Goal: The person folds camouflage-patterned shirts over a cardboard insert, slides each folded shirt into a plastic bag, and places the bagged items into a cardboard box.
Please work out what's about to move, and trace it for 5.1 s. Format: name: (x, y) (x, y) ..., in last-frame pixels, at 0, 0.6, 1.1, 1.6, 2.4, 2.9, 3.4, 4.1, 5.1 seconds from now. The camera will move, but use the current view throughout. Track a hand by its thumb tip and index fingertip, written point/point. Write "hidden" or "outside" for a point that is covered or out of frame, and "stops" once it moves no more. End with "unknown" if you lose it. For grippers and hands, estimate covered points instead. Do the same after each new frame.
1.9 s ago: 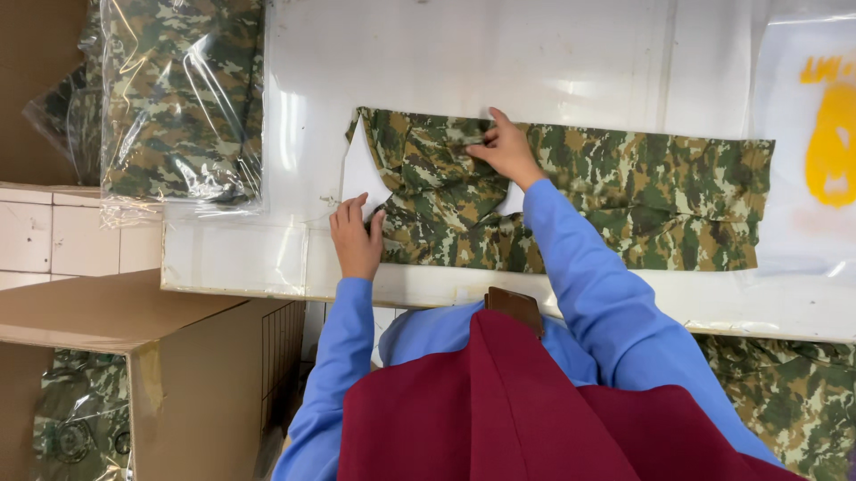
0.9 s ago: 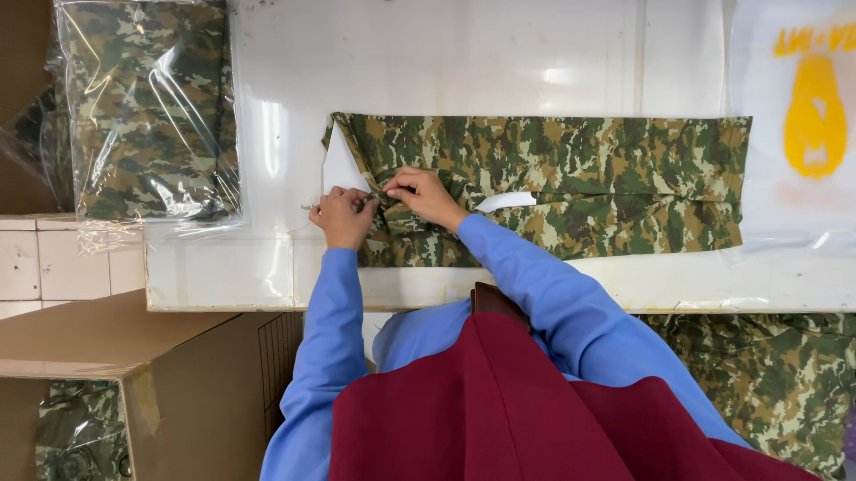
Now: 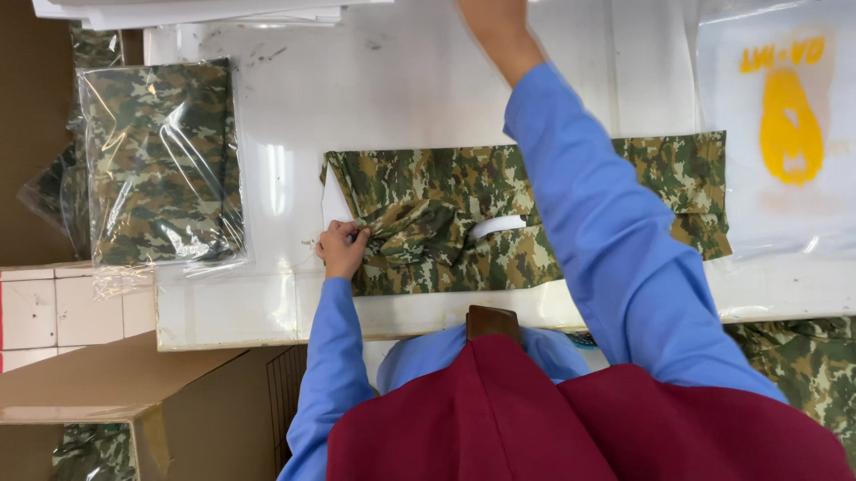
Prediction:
camouflage shirt with white cardboard insert: (524, 214) (521, 215) (529, 212) (528, 213) (529, 215) (532, 217) (525, 231) (439, 220) (517, 178)
left hand: (370, 234)/(363, 238) (369, 243)/(355, 250) (362, 242)/(357, 248) (364, 241)/(355, 245) (364, 244)/(357, 250) (364, 240)/(355, 251) (357, 245)/(355, 238) (317, 244)/(324, 238) (442, 269)/(438, 266)

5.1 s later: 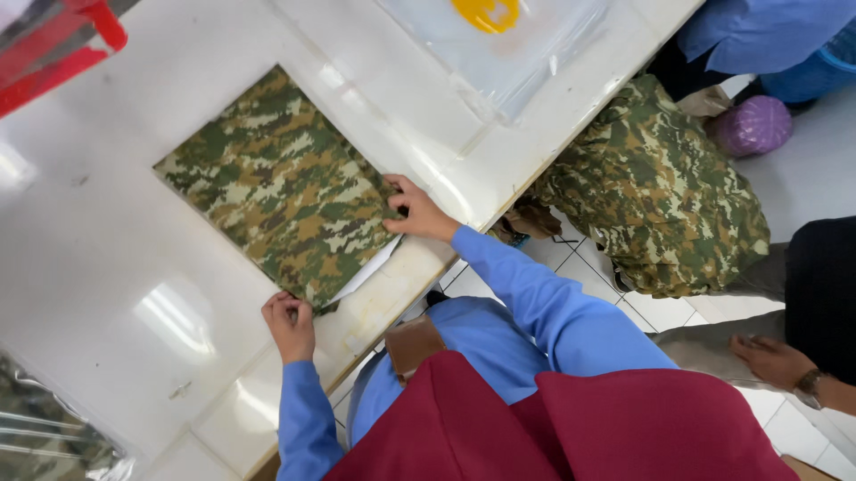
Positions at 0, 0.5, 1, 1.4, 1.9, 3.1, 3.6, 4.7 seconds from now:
clear plastic bag with yellow emblem: (498, 33) (485, 11) (482, 31) (389, 149) (385, 163) (264, 193) (176, 143) (149, 126)
left hand: (305, 308)/(298, 309) (318, 326)/(295, 321) (336, 296)/(311, 282) (365, 266)/(368, 260) (382, 280)/(377, 277) (289, 324)/(264, 294) (235, 269)/(170, 268) (196, 251)/(176, 243)
right hand: (373, 233)/(388, 220) (476, 72)/(491, 68) (476, 14)/(476, 28) (366, 255)/(361, 245) (395, 221)/(389, 225) (400, 214)/(380, 206) (342, 158)/(329, 140) (283, 143)/(284, 139)

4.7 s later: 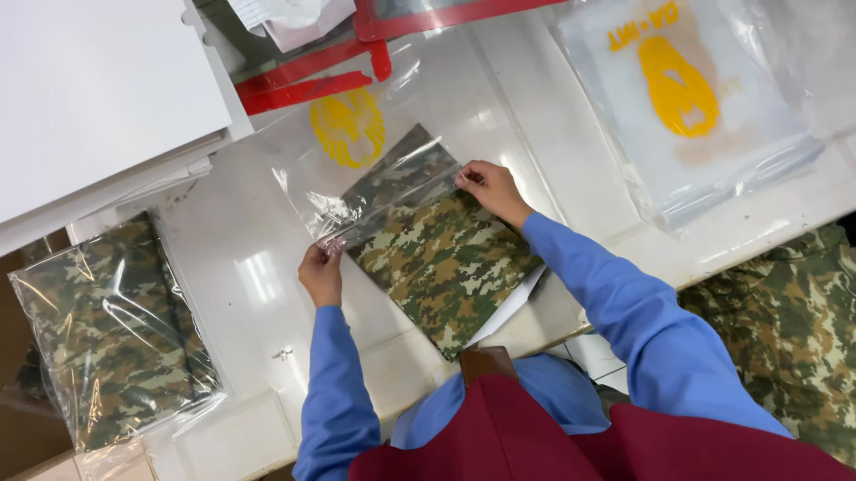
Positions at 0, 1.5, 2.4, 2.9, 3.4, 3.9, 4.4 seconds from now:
camouflage shirt with white cardboard insert: (439, 240) (437, 258) (446, 255) (427, 253) (423, 255) (424, 262) (422, 264)
clear plastic bag with yellow emblem: (358, 140) (332, 171) (343, 153) (343, 141) (338, 146) (349, 146) (357, 147)
left hand: (337, 243)/(325, 232) (374, 258)/(373, 255) (469, 154)/(472, 145) (353, 243)/(312, 225) (355, 248)/(317, 247) (348, 240)/(322, 232) (347, 249)/(317, 236)
right hand: (451, 181)/(452, 177) (418, 146)/(421, 146) (455, 185)/(467, 141) (451, 160)/(445, 160) (440, 153)/(437, 157) (440, 169)/(446, 164) (458, 181)/(460, 191)

